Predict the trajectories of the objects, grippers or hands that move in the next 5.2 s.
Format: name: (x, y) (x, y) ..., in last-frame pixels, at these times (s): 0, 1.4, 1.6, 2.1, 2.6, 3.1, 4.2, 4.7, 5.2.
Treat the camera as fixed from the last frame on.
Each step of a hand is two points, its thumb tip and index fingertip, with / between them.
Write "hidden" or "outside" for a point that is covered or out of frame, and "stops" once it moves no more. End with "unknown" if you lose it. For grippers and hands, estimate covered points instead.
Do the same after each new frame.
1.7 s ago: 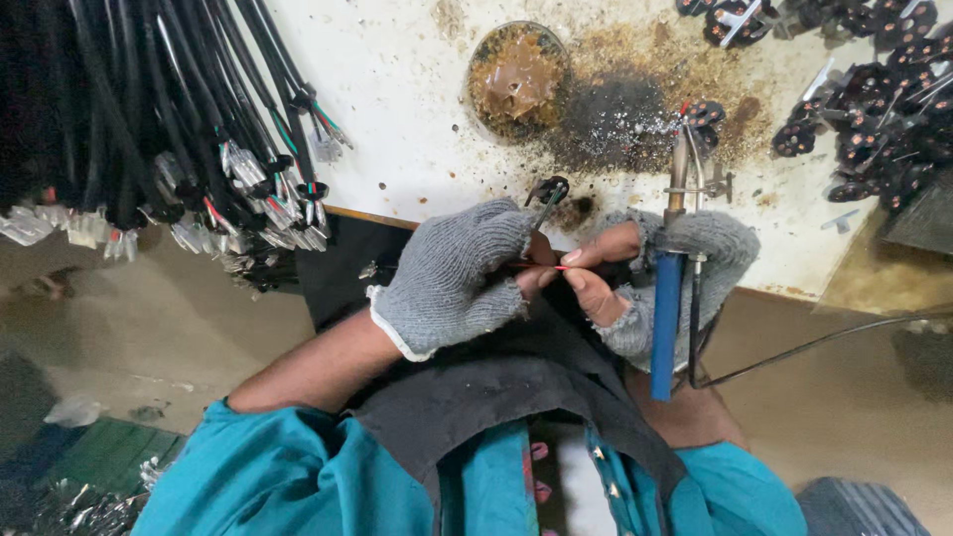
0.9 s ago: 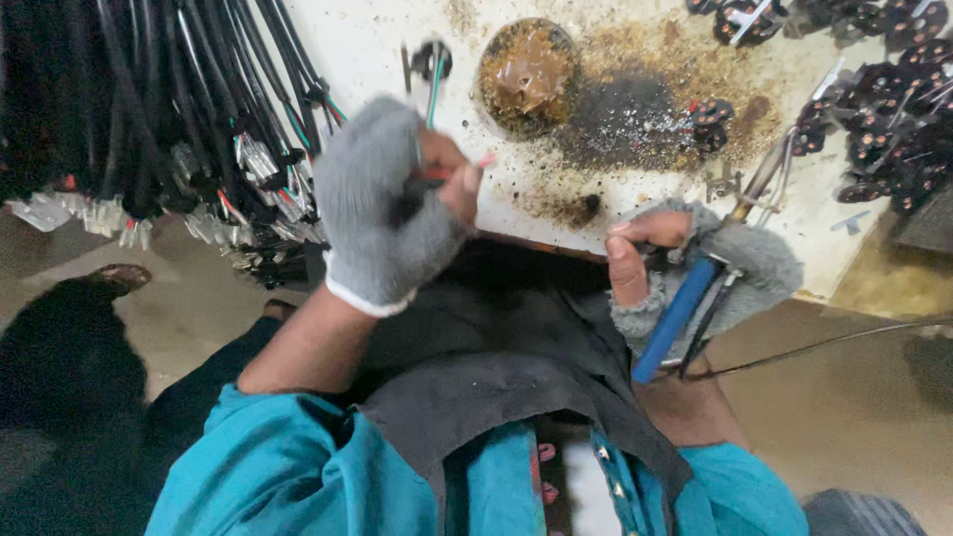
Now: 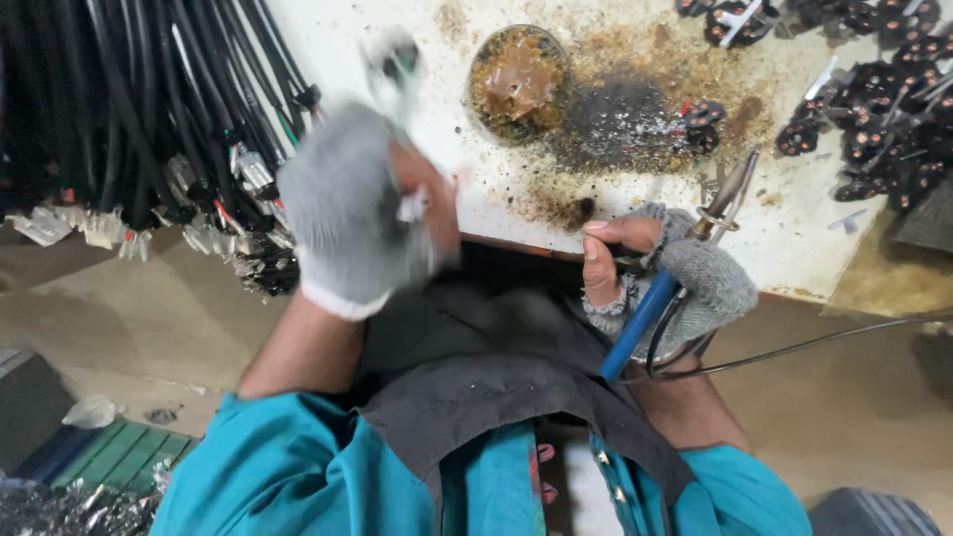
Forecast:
blue-handled soldering iron: (677, 271) (609, 254) (613, 252) (610, 319) (591, 318) (605, 321) (592, 315) (652, 321) (800, 197)
black cable with round connector: (399, 97) (534, 222) stops
round black plug insert: (701, 138) (701, 138) (701, 138) (701, 138) (701, 138) (701, 138) (701, 138) (701, 138) (688, 153)
left hand: (474, 157)/(447, 169) (531, 236)/(522, 217) (530, 238)/(518, 220) (530, 238)/(527, 208) stops
right hand: (590, 239)/(600, 232) (551, 224)/(565, 210) (547, 249)/(567, 209) (578, 308)/(595, 290) (567, 319)/(590, 325) (578, 307)/(595, 312) (563, 314)/(576, 306) (605, 293)/(643, 279) (693, 159)/(796, 151)

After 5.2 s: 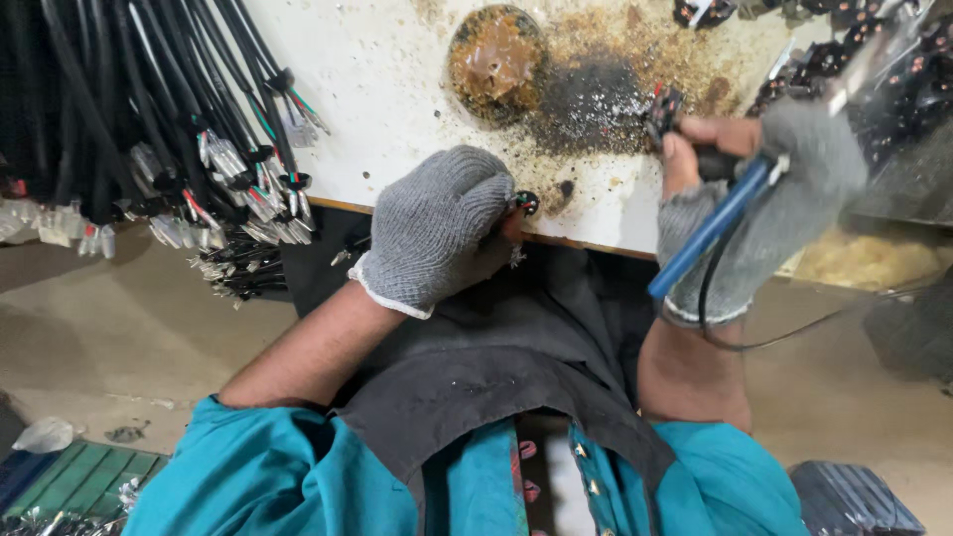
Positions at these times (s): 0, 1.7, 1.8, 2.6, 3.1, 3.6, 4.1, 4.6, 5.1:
blue-handled soldering iron: (767, 167) (666, 267) (645, 242) (680, 218) (664, 255) (648, 276) (661, 247) (676, 240) (613, 225)
round black plug insert: (667, 107) (587, 181) (587, 181) (601, 166) (583, 194) (583, 102) stops
round black plug insert: (661, 131) hidden hidden hidden hidden hidden hidden hidden (553, 194)
right hand: (666, 136)/(763, 122) (588, 218)/(609, 225) (565, 212)/(627, 212) (602, 183)/(615, 183) (592, 207)/(601, 204) (567, 251)/(583, 238) (564, 254)/(588, 238) (588, 204)/(602, 189) (538, 204)/(570, 201)

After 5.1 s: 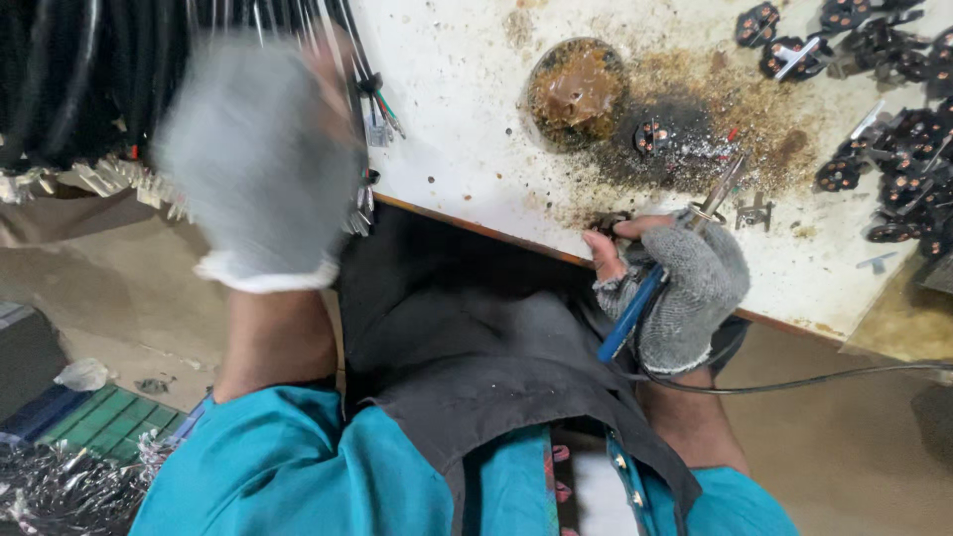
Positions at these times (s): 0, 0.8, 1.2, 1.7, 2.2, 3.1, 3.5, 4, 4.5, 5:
blue-handled soldering iron: (666, 265) (713, 296) (698, 310) (718, 341) (696, 377) (709, 304) (710, 303) (704, 320) (663, 276) (692, 329)
black cable with red and green wires: (354, 42) (484, 237) (576, 304) (573, 289) (553, 286) (558, 275) (555, 279) (528, 269) (455, 120) (551, 251)
left hand: (352, 130)/(340, 134) (433, 279)/(473, 232) (540, 362)/(594, 274) (561, 309)/(584, 269) (574, 301)/(585, 290) (577, 285)/(572, 267) (582, 290)/(571, 273) (564, 255)/(546, 249) (508, 124)/(482, 129) (562, 280)/(553, 237)
right hand: (592, 233)/(625, 235) (640, 267)/(664, 254) (605, 303)/(613, 289) (610, 317)/(618, 305) (611, 329)/(621, 312) (600, 283)/(619, 269) (598, 283)/(616, 269) (611, 281)/(633, 276) (589, 247)/(631, 262) (620, 330)/(658, 311)

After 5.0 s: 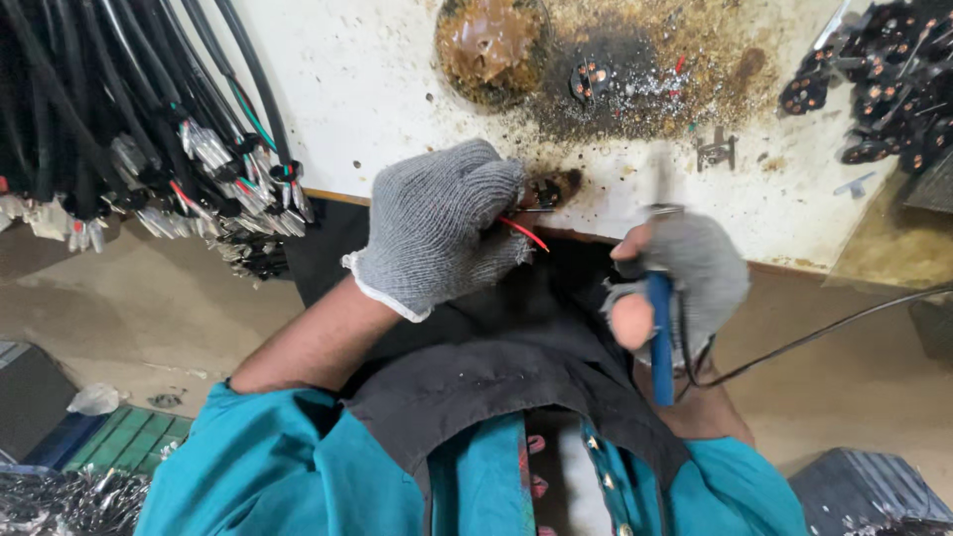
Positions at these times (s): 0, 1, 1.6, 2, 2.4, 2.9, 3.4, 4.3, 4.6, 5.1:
blue-handled soldering iron: (658, 283) (610, 310) (600, 307) (614, 311) (593, 303) (606, 310) (608, 308) (609, 309) (608, 309) (662, 253)
left hand: (521, 249)/(501, 204) (526, 237)/(526, 185) (524, 233)/(526, 183) (524, 235)/(521, 189) stops
right hand: (583, 295)/(623, 268) (576, 294)/(585, 277) (573, 296)/(577, 282) (578, 299)/(590, 276) (572, 296)/(591, 313) (576, 265)/(588, 299) (569, 297)/(588, 280) (571, 296)/(583, 276) (574, 292)/(583, 280) (613, 227)/(632, 191)

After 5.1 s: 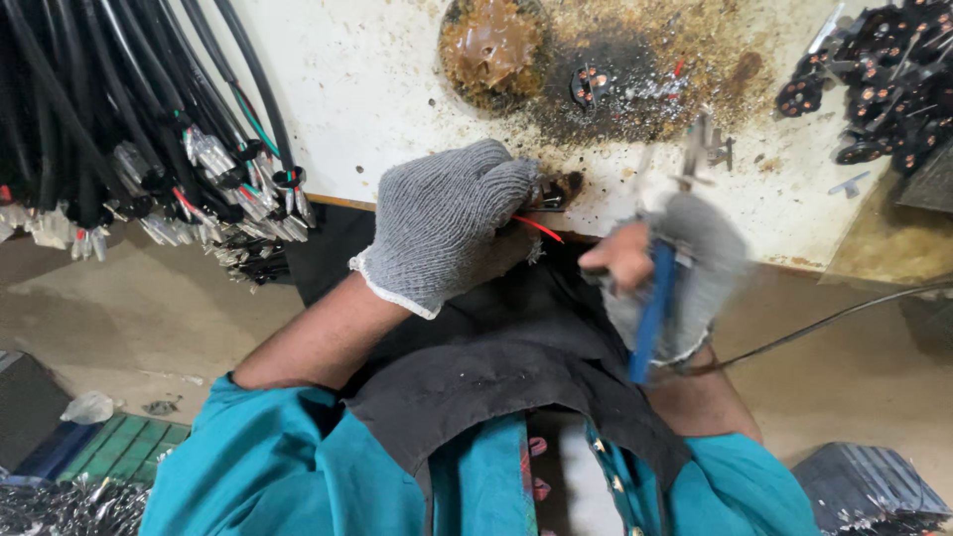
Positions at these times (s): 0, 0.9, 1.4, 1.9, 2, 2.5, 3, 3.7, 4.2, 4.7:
blue-handled soldering iron: (664, 253) (660, 239) (658, 247) (665, 263) (679, 247) (678, 292) (687, 245) (672, 242) (669, 260) (615, 224)
black cable with red and green wires: (518, 217) (520, 219) (513, 226) (530, 242) (524, 254) (486, 259) (371, 83) (337, 124) (522, 272) (518, 196)
round black plug insert: (554, 194) (552, 194) (551, 198) (551, 216) (525, 176) (459, 89) outside (332, 47) (566, 224) (535, 185)
left hand: (528, 237)/(521, 192) (532, 235)/(522, 193) (537, 260)/(530, 195) (516, 269)/(521, 238) (530, 269)/(528, 249) (500, 239)/(489, 247) (426, 89)/(397, 100) (438, 148)/(409, 156) (536, 308)/(522, 295) (509, 214)/(499, 189)
right hand: (616, 229)/(634, 192) (575, 223)/(622, 206) (559, 233)/(580, 226) (565, 251)/(581, 248) (568, 250)/(582, 242) (579, 241)/(594, 235) (597, 195)/(619, 196) (587, 199)/(602, 198) (558, 232)/(583, 207) (546, 207)/(572, 200)

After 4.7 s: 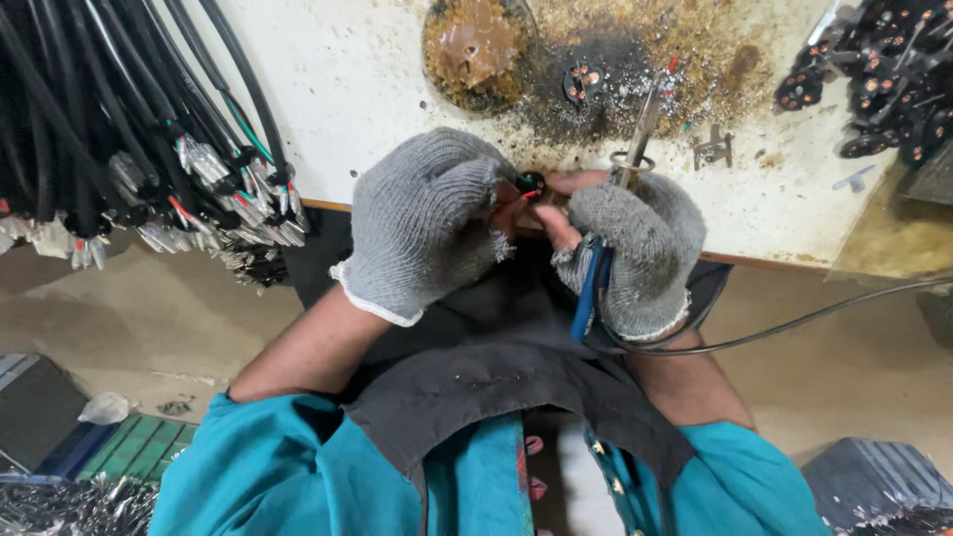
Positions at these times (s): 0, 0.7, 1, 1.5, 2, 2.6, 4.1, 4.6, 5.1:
blue-handled soldering iron: (612, 223) (607, 221) (601, 288) (592, 289) (603, 288) (603, 290) (709, 164) (652, 239) (631, 293)
black cable with red and green wires: (514, 197) (517, 187) (516, 185) (518, 183) (520, 184) (521, 185) (518, 176) stops
round black plug insert: (582, 83) (582, 83) (582, 83) (582, 83) (582, 83) (582, 83) (582, 83) (578, 194) (579, 196)
left hand: (505, 214)/(494, 190) (519, 199)/(504, 183) (518, 199)/(501, 184) (521, 200)/(510, 176) (519, 203)/(510, 175) (521, 202)/(510, 175) (520, 187)/(506, 175) (517, 190)/(504, 171) (517, 195)/(503, 179)
right hand: (542, 207)/(568, 199) (528, 210)/(554, 184) (550, 296)/(578, 251) (556, 282)/(565, 263) (556, 275)/(566, 253) (568, 276)/(577, 247) (609, 142)/(708, 98) (614, 199)/(620, 200) (570, 277)/(587, 259)

